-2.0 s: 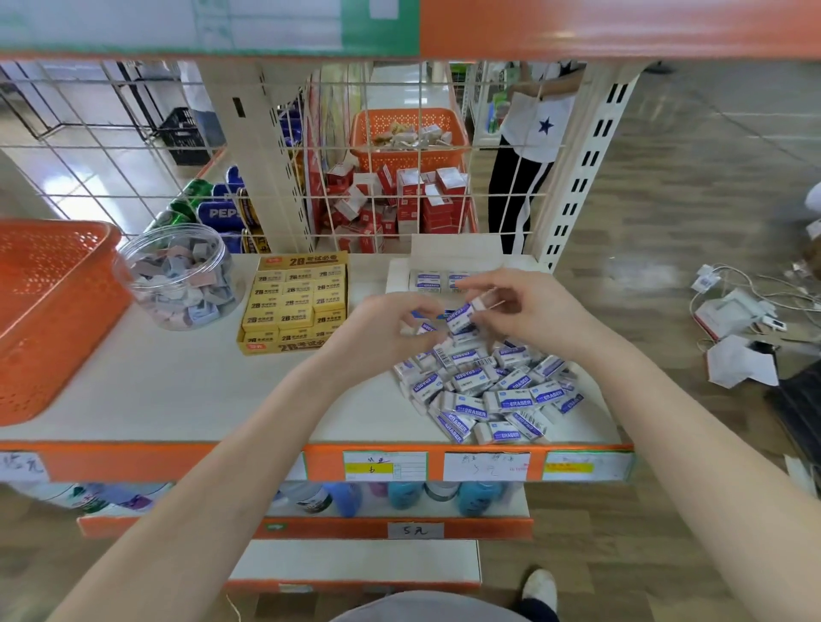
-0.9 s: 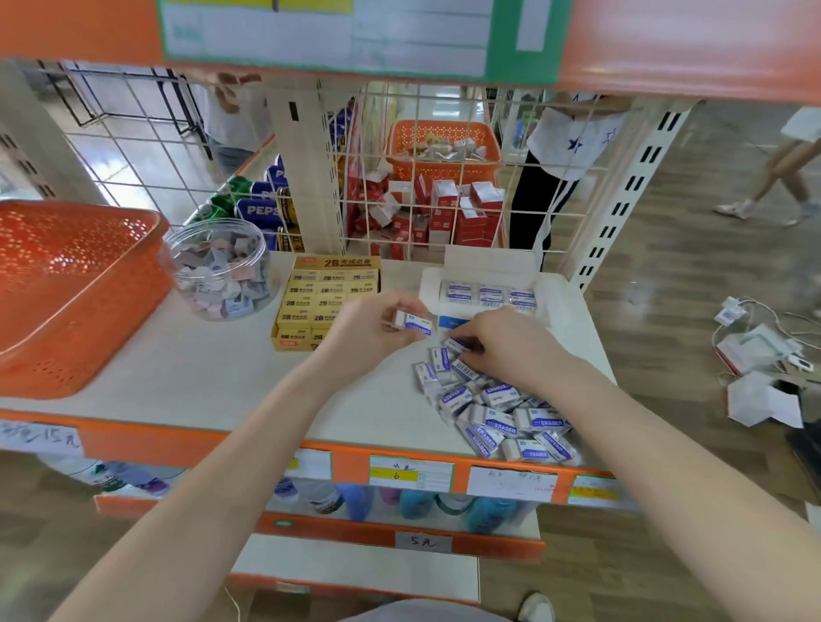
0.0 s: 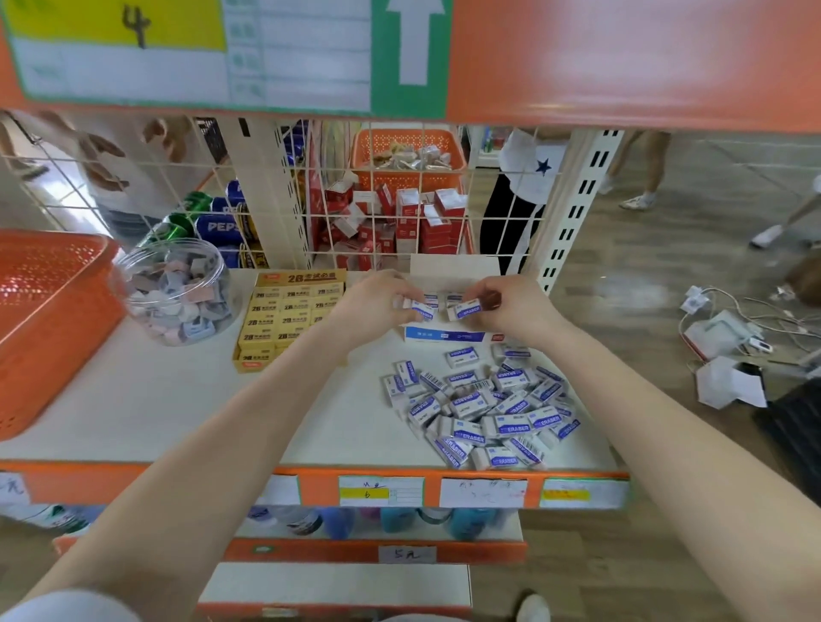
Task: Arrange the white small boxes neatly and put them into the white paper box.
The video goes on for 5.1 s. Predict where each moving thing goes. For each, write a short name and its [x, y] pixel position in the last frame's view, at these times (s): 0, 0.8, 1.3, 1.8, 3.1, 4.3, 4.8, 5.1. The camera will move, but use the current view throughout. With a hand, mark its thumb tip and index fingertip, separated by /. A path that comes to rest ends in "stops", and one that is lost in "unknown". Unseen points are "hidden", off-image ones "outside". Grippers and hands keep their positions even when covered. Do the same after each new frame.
small white and blue eraser: [407, 373] [407, 373] [407, 373] [407, 373] [404, 377] [405, 362] [409, 365] [410, 346]
small white and blue eraser: hidden hidden hidden hidden [428, 372] [459, 341] [466, 330] [467, 319]
left hand: [425, 313]/[424, 297] [426, 311]/[426, 294] [430, 315]/[424, 299] [429, 310]/[424, 299] [388, 377]/[410, 365] [401, 354]/[403, 333] [416, 373]/[420, 342] [412, 355]/[415, 337]
right hand: [462, 320]/[462, 306] [462, 317]/[466, 309] [463, 315]/[466, 314] [465, 315]/[463, 317] [421, 378]/[427, 377] [461, 329]/[454, 310] [468, 337]/[451, 318] [471, 327]/[457, 313]

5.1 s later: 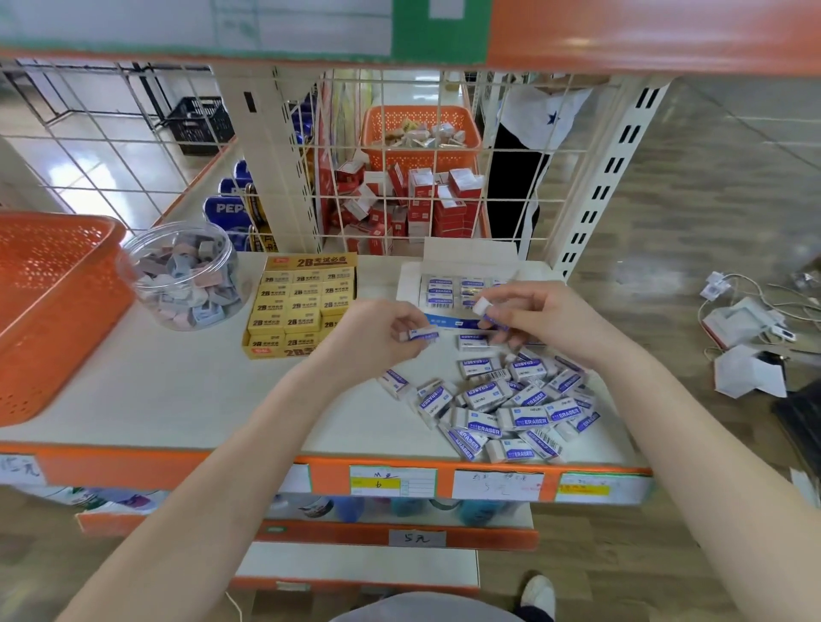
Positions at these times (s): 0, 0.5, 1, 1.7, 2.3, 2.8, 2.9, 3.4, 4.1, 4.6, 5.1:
small white and blue eraser: [422, 333] [442, 300] stops
small white and blue eraser: [482, 307] [513, 289] [502, 295] [498, 294] [504, 292] stops
small white and blue eraser: [473, 341] [473, 341] [473, 341] [473, 341] [470, 341] [501, 327] [508, 327] [500, 332] [506, 336] [526, 296] [505, 308]
small white and blue eraser: [477, 367] [477, 367] [477, 367] [477, 367] [477, 367] [479, 363] [476, 362] [439, 353] [442, 361] [470, 310] [470, 311]
left hand: [425, 342]/[428, 324] [443, 303]/[447, 288] [435, 301]/[441, 291] [425, 296]/[432, 299] [446, 342]/[453, 332] [471, 367]/[478, 354] [469, 366]/[476, 351] [449, 363]/[455, 334] [444, 368]/[443, 350] [470, 309]/[464, 297] [464, 313]/[456, 306]
right hand: [487, 314]/[472, 299] [519, 288]/[503, 278] [518, 290]/[501, 294] [503, 300]/[497, 298] [482, 341]/[469, 326] [508, 345]/[473, 306] [508, 343]/[484, 314] [500, 340]/[487, 322] [511, 342]/[496, 322] [539, 297]/[522, 284] [510, 307]/[502, 299]

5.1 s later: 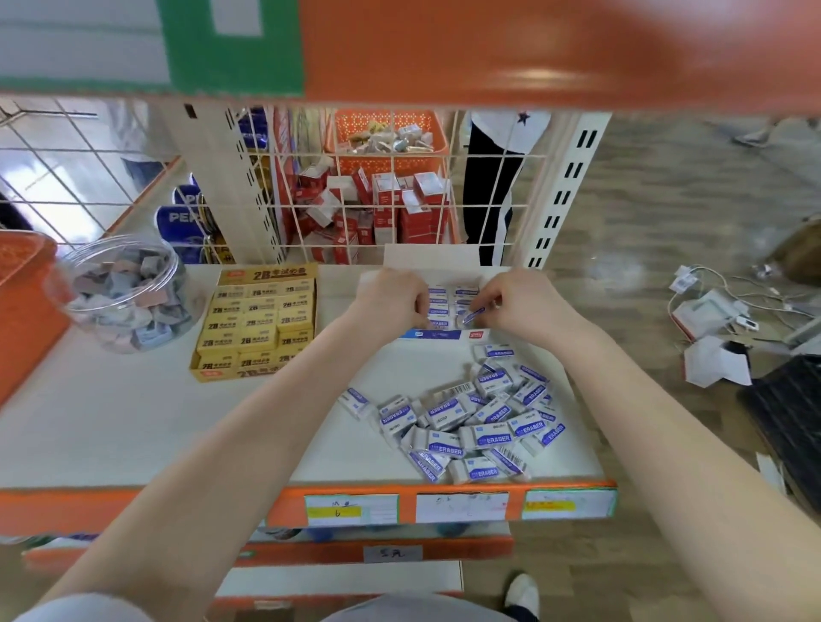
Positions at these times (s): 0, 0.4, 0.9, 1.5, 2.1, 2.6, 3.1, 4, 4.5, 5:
white paper box with blue front: [436, 304] [436, 305] [409, 317] [401, 344] [396, 348] stops
small white and blue eraser: [472, 317] [467, 318] [442, 328] [437, 355] [434, 356] hidden hidden hidden hidden hidden
small white and blue eraser: [435, 322] [436, 321] [411, 332] [402, 364] [399, 366] [399, 366] hidden hidden hidden hidden
small white and blue eraser: [355, 401] [355, 401] [355, 401] [355, 401] [353, 402] [341, 410] [346, 343] [387, 324] [382, 359] [361, 369]
small white and blue eraser: hidden hidden hidden hidden [396, 413] [396, 413] [396, 413] [400, 412] [326, 362] [328, 354]
left hand: [429, 323]/[421, 317] [422, 322]/[423, 319] [402, 338]/[398, 328] [400, 372]/[394, 355] [346, 407]/[359, 388] [346, 421]/[345, 398] [350, 361]/[336, 341] [391, 424]/[403, 393] [311, 377]/[326, 354] [319, 373]/[325, 351]
right hand: [476, 316]/[468, 307] [474, 318]/[468, 316] [443, 330]/[442, 328] [441, 365]/[432, 363] [436, 368]/[433, 365] [407, 357]/[416, 348] [356, 354]/[332, 320] [385, 339]/[372, 313] [388, 367]/[371, 351] [376, 371]/[354, 367]

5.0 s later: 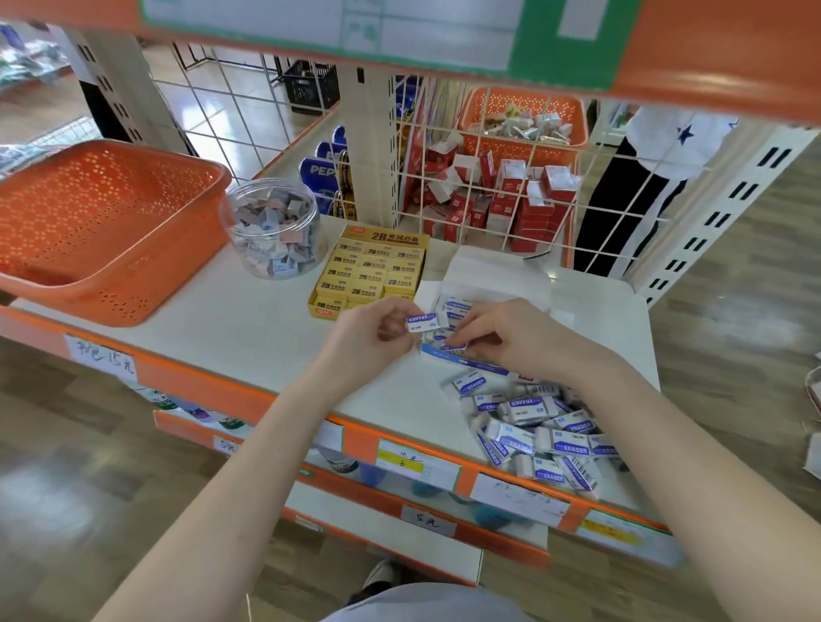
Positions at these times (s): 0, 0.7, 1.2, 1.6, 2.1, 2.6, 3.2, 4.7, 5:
small white and blue eraser: [425, 322] [423, 320] [455, 316] [488, 315] [490, 357] [485, 357] [487, 354] hidden hidden
small white and blue eraser: [468, 382] [468, 382] [468, 382] [468, 382] [468, 382] [468, 382] [470, 385] [473, 325] [479, 328]
left hand: [412, 337]/[422, 318] [412, 334]/[418, 315] [463, 341]/[447, 314] [473, 327]/[472, 295] [447, 351]/[458, 338] [448, 353]/[456, 342] [469, 382]/[476, 360] [476, 331]/[486, 302] [484, 329]/[493, 301]
right hand: [464, 350]/[444, 341] [456, 341]/[436, 332] [466, 313]/[455, 291] [479, 327]/[477, 286] [505, 364]/[485, 354] [501, 358]/[483, 363] [502, 345]/[484, 341] [524, 338]/[509, 327] [528, 331]/[510, 317]

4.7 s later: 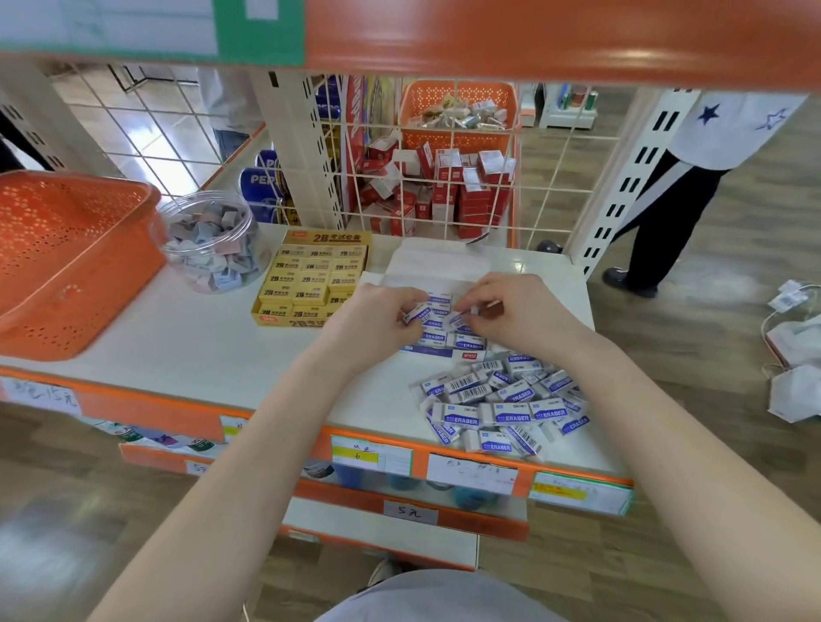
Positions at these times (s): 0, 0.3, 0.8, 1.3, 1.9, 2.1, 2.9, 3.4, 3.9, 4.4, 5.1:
small white and blue eraser: [417, 313] [423, 315] [431, 316] [436, 323] [439, 324] [439, 324] [439, 323] [430, 304] [411, 299] [396, 293] [400, 292]
small white and blue eraser: [458, 319] [465, 310] [468, 304] [484, 310] [480, 335] [482, 336] [477, 337] [479, 331] [479, 331] hidden hidden
left hand: [419, 318]/[427, 289] [426, 315]/[434, 287] [432, 316]/[435, 293] [433, 320]/[435, 298] [438, 321]/[441, 295] [437, 321]/[439, 296] [438, 322]/[444, 300] [428, 311]/[426, 278] [401, 308]/[400, 267] [405, 331]/[382, 287] [516, 350]/[520, 321]
right hand: [465, 319]/[450, 311] [469, 311]/[452, 300] [478, 303]/[458, 294] [497, 305]/[471, 295] [499, 325]/[479, 326] [497, 323]/[476, 328] [487, 337]/[480, 328] [462, 317]/[452, 300] [431, 304]/[420, 289] [410, 288]/[412, 285] [522, 299]/[506, 294]

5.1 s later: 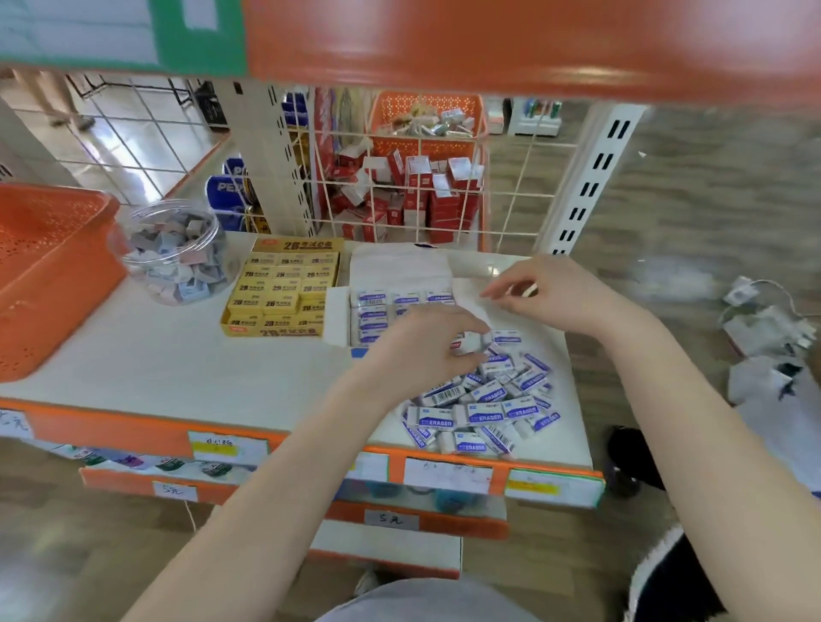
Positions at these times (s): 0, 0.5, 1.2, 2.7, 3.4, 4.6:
small white and blue eraser: [467, 344] [494, 363] [382, 293] [387, 295] [373, 306] hidden
small white and blue eraser: [507, 339] [515, 335] [463, 299] [407, 292] [453, 285] [439, 291]
left hand: [487, 351]/[490, 323] [502, 369]/[502, 351] [381, 297]/[382, 275] [393, 299]/[389, 287] [376, 306]/[379, 286] [389, 311]/[402, 292]
right hand: [491, 301]/[476, 297] [519, 341]/[508, 323] [465, 298]/[453, 286] [398, 290]/[400, 274] [456, 287]/[446, 270] [453, 293]/[439, 273]

